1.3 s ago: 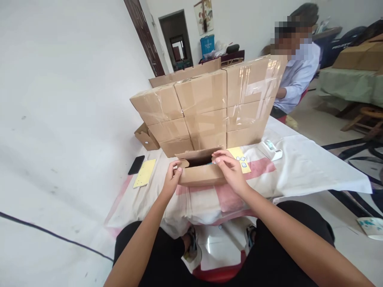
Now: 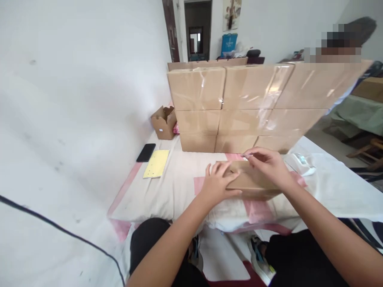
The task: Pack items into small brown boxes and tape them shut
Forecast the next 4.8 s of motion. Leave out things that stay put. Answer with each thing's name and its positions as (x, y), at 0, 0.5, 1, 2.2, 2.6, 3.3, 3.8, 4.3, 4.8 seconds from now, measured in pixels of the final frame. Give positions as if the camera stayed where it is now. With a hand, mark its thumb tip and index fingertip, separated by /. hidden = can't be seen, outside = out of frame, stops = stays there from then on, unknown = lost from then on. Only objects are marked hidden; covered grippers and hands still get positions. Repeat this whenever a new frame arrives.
small brown cardboard box: (251, 180) (251, 173) (250, 166) (241, 175) stops
small blue-edged white sticker: (246, 156) (162, 151) (163, 146) (177, 148) stops
right hand: (247, 155)/(246, 156) (160, 153)/(161, 150) (166, 149)/(164, 146) (304, 160)/(300, 164) (297, 161)/(299, 165) (304, 158)/(306, 162) (312, 163)/(312, 166) (316, 164)/(315, 165) (308, 166)/(315, 168)

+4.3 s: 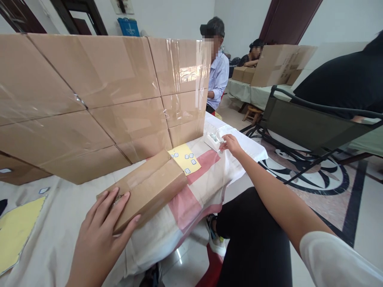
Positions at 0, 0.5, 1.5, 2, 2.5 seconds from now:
right hand: (222, 138)/(222, 139) (218, 141)/(223, 141) (221, 143)/(224, 144) (221, 145)/(223, 146) (221, 146)/(224, 151)

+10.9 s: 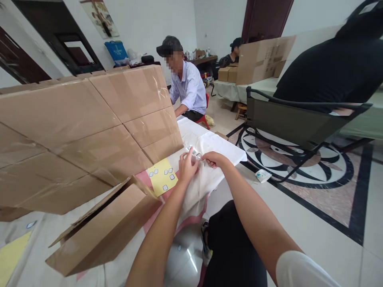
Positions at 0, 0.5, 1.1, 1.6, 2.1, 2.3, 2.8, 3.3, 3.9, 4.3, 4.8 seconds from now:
small brown cardboard box: (108, 227) (108, 227) (108, 227) (108, 223) (111, 213) (111, 212) (118, 210) (109, 218) (114, 209) stops
piece of clear tape: (202, 159) (202, 162) (186, 154) (113, 196) (98, 211) (100, 215) (104, 215) (105, 210) stops
left hand: (197, 161)/(192, 148) (197, 161)/(193, 149) (195, 179)/(196, 173) (72, 244)/(97, 216) (103, 246)/(103, 221) (91, 251)/(100, 226) (90, 253)/(99, 229) (50, 249)/(50, 238) outside outside outside
right hand: (200, 161)/(204, 160) (196, 160)/(199, 163) (184, 150)/(186, 153) (119, 211)/(111, 206) (90, 224)/(103, 219) (93, 219)/(100, 220) (101, 220)/(97, 219) outside outside outside outside

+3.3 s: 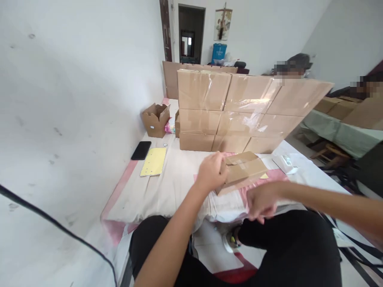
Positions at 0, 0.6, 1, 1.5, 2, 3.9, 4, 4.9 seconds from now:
left hand: (223, 166)/(225, 161) (151, 148)/(140, 148) (143, 152)/(137, 154) (142, 153)/(140, 151) (140, 162)/(138, 158) (144, 157)/(140, 154) (147, 158)/(142, 154) (148, 155)/(139, 148)
right hand: (253, 222)/(265, 224) (159, 206)/(165, 205) stops

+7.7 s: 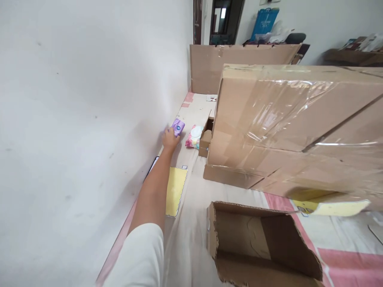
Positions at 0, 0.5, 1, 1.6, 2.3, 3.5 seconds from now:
small brown cardboard box: hidden hidden (227, 217) (250, 233) (246, 228) (226, 218)
purple tissue pack: (178, 127) (157, 182) (265, 246) (313, 281) hidden hidden
left hand: (178, 136)/(174, 130) (140, 182)/(145, 173) (250, 251)/(245, 226) outside/(237, 234) outside/(273, 245) (278, 281)/(272, 243)

